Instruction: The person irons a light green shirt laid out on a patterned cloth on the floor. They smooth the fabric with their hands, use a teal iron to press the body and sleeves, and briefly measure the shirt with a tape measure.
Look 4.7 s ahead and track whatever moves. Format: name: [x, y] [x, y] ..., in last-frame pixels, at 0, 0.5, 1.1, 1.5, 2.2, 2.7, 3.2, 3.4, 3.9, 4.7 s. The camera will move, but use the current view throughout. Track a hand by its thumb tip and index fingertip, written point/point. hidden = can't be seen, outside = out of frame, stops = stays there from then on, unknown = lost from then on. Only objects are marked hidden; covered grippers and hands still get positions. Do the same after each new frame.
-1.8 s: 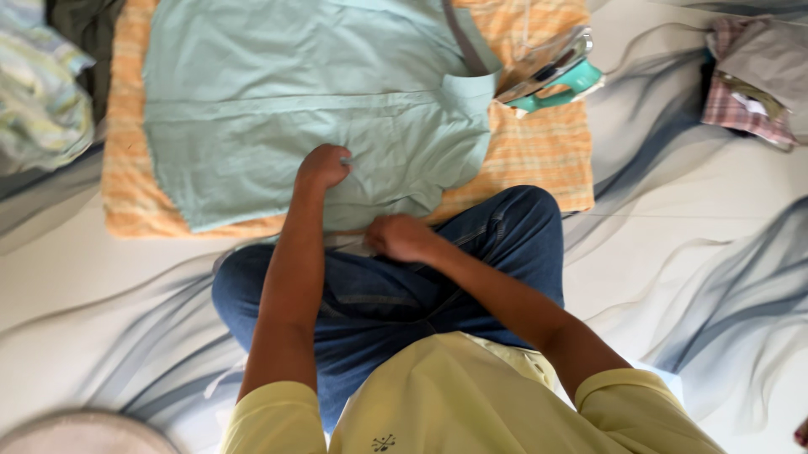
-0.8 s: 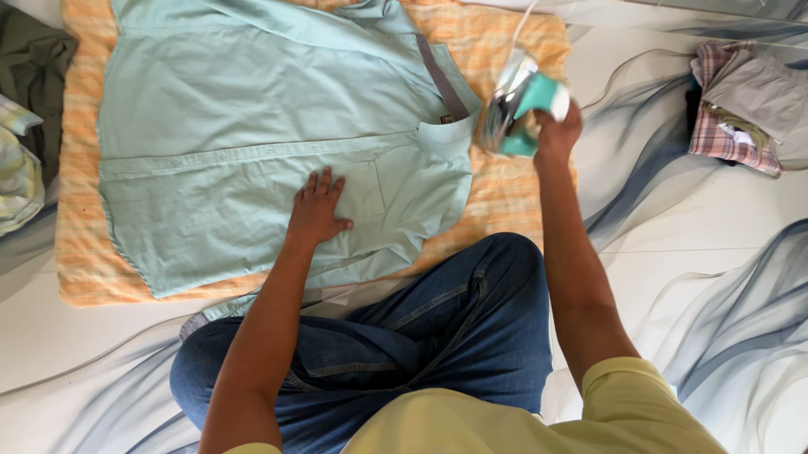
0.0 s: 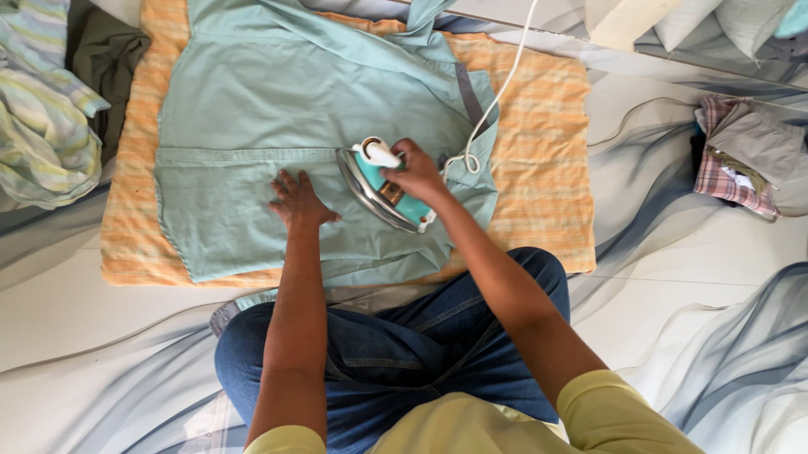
teal and white iron: [385, 185] [368, 180] [373, 181] [373, 181] [366, 179] [390, 181] [423, 177] [440, 180] stops
left hand: [339, 220]/[299, 171] [333, 200]/[309, 163] [332, 201]/[303, 163] [328, 204]/[311, 164] [329, 201]/[311, 159] [335, 196]/[309, 161] [348, 211]/[306, 160] [349, 211]/[307, 160] [348, 209]/[306, 159] [380, 237]/[363, 171]
right hand: [382, 172]/[392, 155] [361, 164]/[379, 161] [480, 170]/[476, 158] [474, 145]/[472, 142] [373, 173]/[388, 156] [389, 172]/[401, 158] [420, 161]/[435, 153] [438, 165]/[452, 163] [442, 166]/[455, 161] [441, 148]/[450, 156]

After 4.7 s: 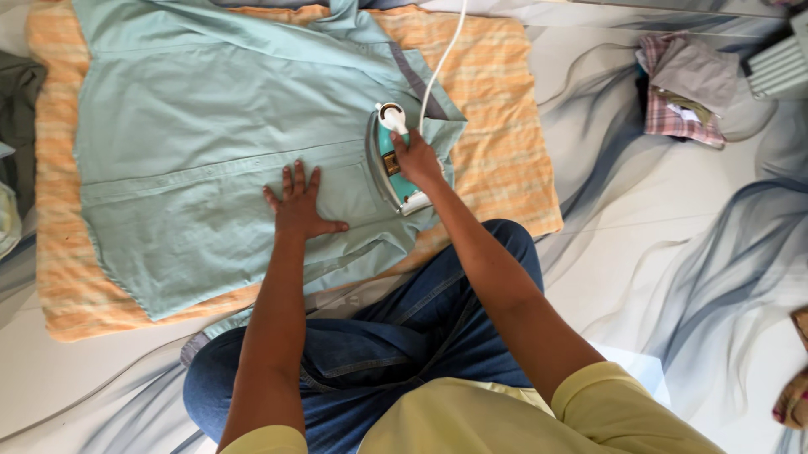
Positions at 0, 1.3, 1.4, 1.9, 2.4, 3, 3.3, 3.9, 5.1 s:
teal and white iron: [398, 158] [401, 176] [401, 174] [404, 174] [394, 170] [332, 175] [330, 192] [314, 186] [288, 179]
left hand: [347, 233]/[316, 168] [339, 217]/[284, 160] [337, 214]/[278, 160] [333, 210]/[267, 159] [325, 212]/[262, 160] [284, 197]/[244, 164] [275, 197]/[235, 166] [262, 188]/[213, 166] [241, 204]/[200, 170]
right hand: [391, 132]/[403, 138] [400, 150]/[408, 161] [398, 148]/[409, 156] [400, 149]/[410, 157] [389, 142]/[396, 159] [325, 151]/[337, 154] [321, 172]/[334, 178] [306, 163]/[317, 164] [281, 176]/[282, 157]

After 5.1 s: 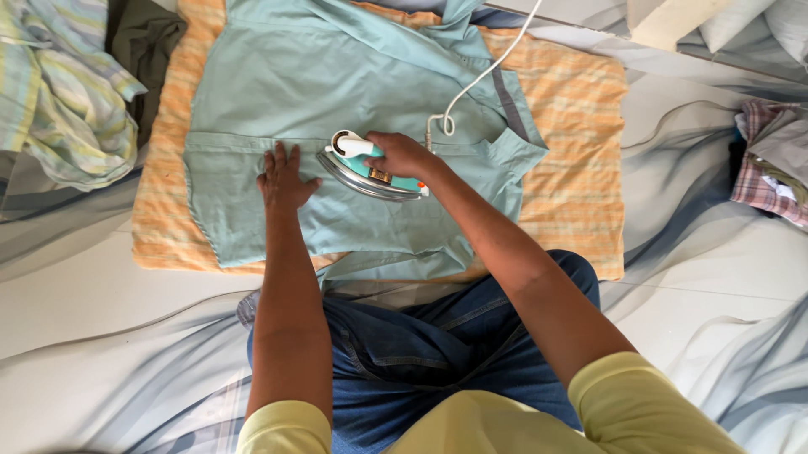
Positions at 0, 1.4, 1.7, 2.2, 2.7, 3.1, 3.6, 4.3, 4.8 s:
teal and white iron: [369, 169] [282, 143] [256, 139] [224, 140] [208, 140] [246, 144] [327, 146] [390, 148] [415, 145]
left hand: [320, 183]/[294, 145] [236, 174]/[184, 141] [237, 175]/[173, 140] [236, 177]/[155, 137] [240, 181]/[150, 139] [236, 182]/[170, 144] [216, 172]/[177, 149] [222, 174]/[183, 155] [226, 181]/[184, 161]
right hand: [367, 163]/[370, 147] [287, 134]/[281, 117] [259, 130]/[253, 112] [229, 133]/[219, 114] [213, 133]/[202, 113] [250, 139]/[245, 124] [332, 144]/[327, 128] [397, 146]/[392, 128] [419, 141]/[417, 121]

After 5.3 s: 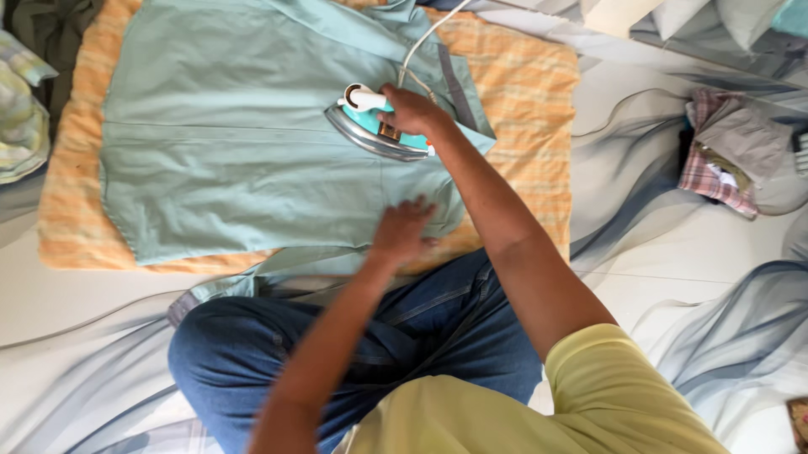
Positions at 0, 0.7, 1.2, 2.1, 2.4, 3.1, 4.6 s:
teal and white iron: [379, 126] [391, 145] [385, 123] [412, 131] [411, 157] [417, 172] [377, 208]
left hand: [432, 244]/[431, 207] [457, 224]/[461, 202] [465, 220]/[468, 202] [454, 224]/[456, 206] [448, 231]/[460, 223] [435, 245]/[430, 225] [402, 269]/[384, 238]
right hand: [377, 116]/[381, 93] [384, 141]/[388, 122] [385, 117]/[385, 93] [415, 121]/[420, 99] [410, 147]/[415, 126] [408, 150]/[423, 137] [383, 200]/[384, 186]

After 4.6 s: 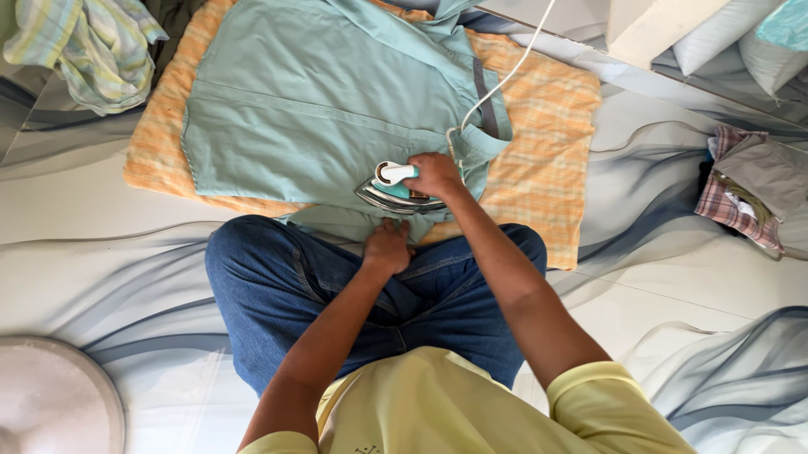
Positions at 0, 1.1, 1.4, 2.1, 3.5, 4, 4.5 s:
teal and white iron: [401, 189] [400, 191] [397, 190] [380, 198] [285, 164] [245, 160] [222, 166]
light green shirt: [338, 113] [346, 113] [347, 108] [322, 107] [318, 82] [308, 82] [311, 83]
left hand: [413, 251]/[403, 223] [380, 248]/[389, 239] [390, 264]/[383, 265] [251, 177]/[219, 184] [195, 153]/[189, 157] [176, 162]/[174, 161] [182, 161]/[180, 169]
right hand: [407, 182]/[411, 172] [404, 184]/[401, 168] [403, 184]/[396, 167] [390, 189]/[382, 178] [277, 154]/[286, 138] [236, 155]/[239, 134] [215, 161]/[220, 140]

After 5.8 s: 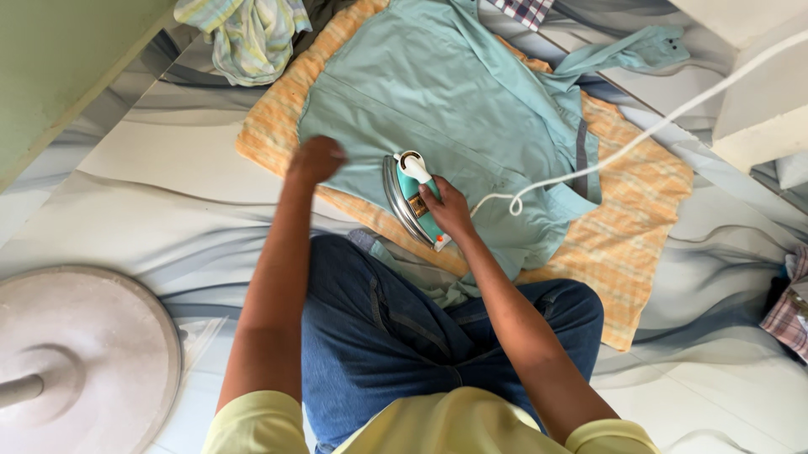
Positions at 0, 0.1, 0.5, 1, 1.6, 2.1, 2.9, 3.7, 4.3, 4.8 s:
teal and white iron: [415, 199] [415, 201] [419, 210] [410, 175] [433, 205] [434, 179] [460, 173] [413, 142] [370, 123] [345, 111]
left hand: [344, 160]/[337, 156] [368, 181]/[364, 174] [362, 211]/[356, 199] [364, 206]/[358, 191] [376, 193]/[372, 173] [386, 209]/[370, 154] [375, 210]/[353, 143] [347, 174]/[313, 116] [344, 172]/[304, 114] [342, 175]/[301, 117]
right hand: [421, 185]/[426, 179] [420, 188]/[425, 179] [422, 195]/[429, 182] [414, 153]/[426, 145] [436, 191]/[443, 185] [437, 159]/[448, 157] [468, 174]/[466, 158] [421, 136]/[422, 119] [376, 114]/[376, 101] [353, 101]/[354, 85]

